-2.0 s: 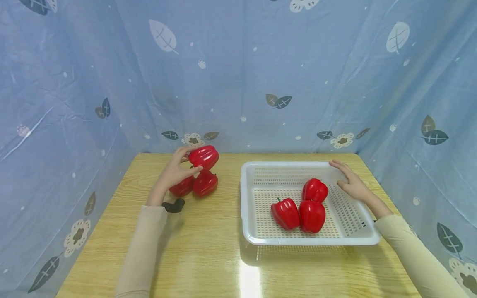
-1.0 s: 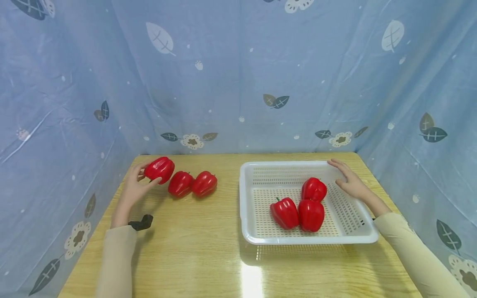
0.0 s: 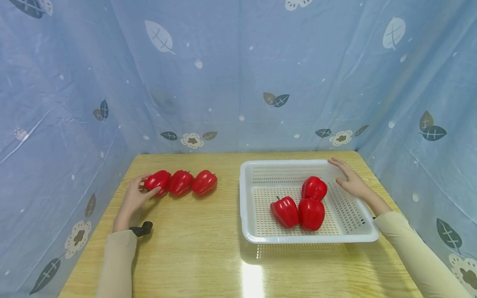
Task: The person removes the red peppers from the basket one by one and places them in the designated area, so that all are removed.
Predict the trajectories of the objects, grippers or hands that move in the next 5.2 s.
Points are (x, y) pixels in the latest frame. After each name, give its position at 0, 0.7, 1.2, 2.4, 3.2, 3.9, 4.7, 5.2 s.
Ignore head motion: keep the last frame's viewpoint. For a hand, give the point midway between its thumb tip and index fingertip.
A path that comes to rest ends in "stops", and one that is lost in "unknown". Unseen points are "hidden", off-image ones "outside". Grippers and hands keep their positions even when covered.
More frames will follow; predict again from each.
left hand: (154, 182) (157, 176) (168, 170) (206, 163) (236, 164) (263, 168) (289, 191) (296, 202)

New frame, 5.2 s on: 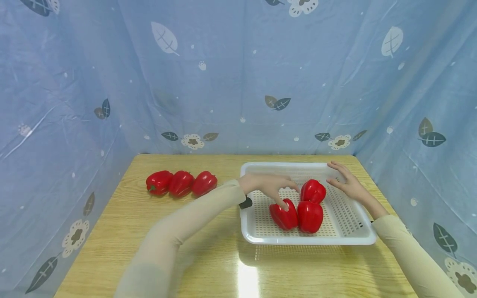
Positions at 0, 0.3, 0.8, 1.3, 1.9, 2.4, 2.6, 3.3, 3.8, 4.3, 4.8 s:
red bell pepper: (284, 214) (284, 214) (285, 214) (285, 214) (284, 207) (285, 196) (285, 193) (271, 182) (254, 177) (233, 177) (211, 184)
left hand: (296, 204) (295, 209) (293, 214) (289, 215) (289, 207) (288, 197) (286, 193) (270, 183) (251, 177) (230, 177) (207, 185)

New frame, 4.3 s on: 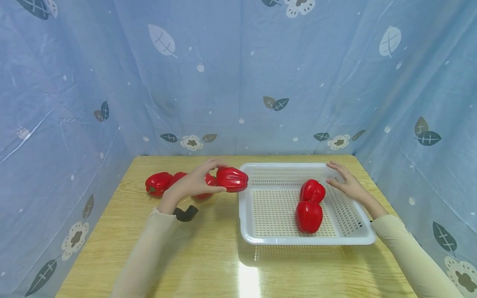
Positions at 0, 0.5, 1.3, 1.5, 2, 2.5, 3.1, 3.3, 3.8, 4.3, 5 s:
red bell pepper: (232, 179) (210, 186) (181, 200) (174, 204) (162, 208) stops
left hand: (228, 179) (206, 186) (174, 201) (167, 203) (155, 206) (153, 205) (160, 194) (164, 189) (181, 182) (199, 180) (222, 175)

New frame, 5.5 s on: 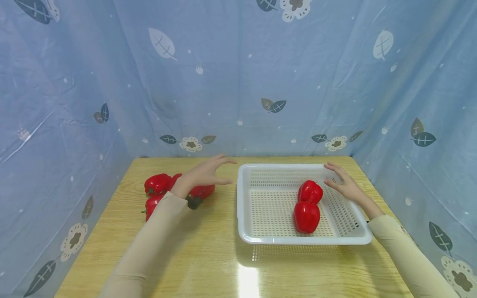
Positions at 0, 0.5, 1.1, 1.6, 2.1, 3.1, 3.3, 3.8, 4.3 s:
left hand: (235, 173) (251, 174) (273, 174) (293, 181) (307, 193) (318, 218) (317, 221) stops

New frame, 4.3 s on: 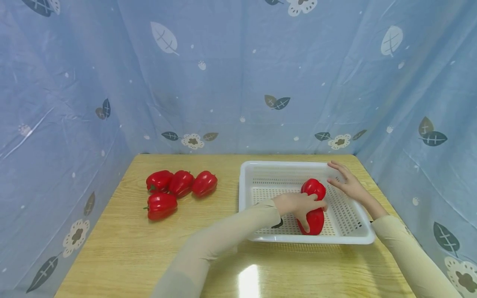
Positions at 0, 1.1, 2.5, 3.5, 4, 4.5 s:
red bell pepper: (312, 220) (311, 215) (264, 174) (225, 178) (210, 190) (198, 196)
left hand: (320, 223) (317, 218) (265, 174) (224, 179) (208, 191) (196, 199)

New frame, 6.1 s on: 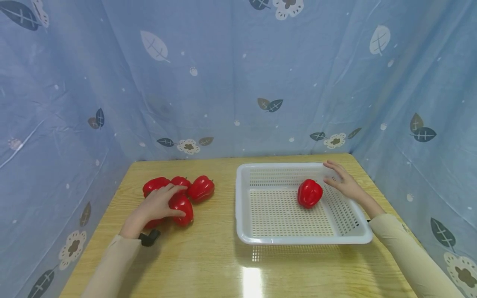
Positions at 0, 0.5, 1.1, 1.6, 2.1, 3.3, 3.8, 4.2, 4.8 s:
left hand: (185, 203) (198, 192) (224, 182) (252, 178) (279, 182) (316, 193) (320, 199) stops

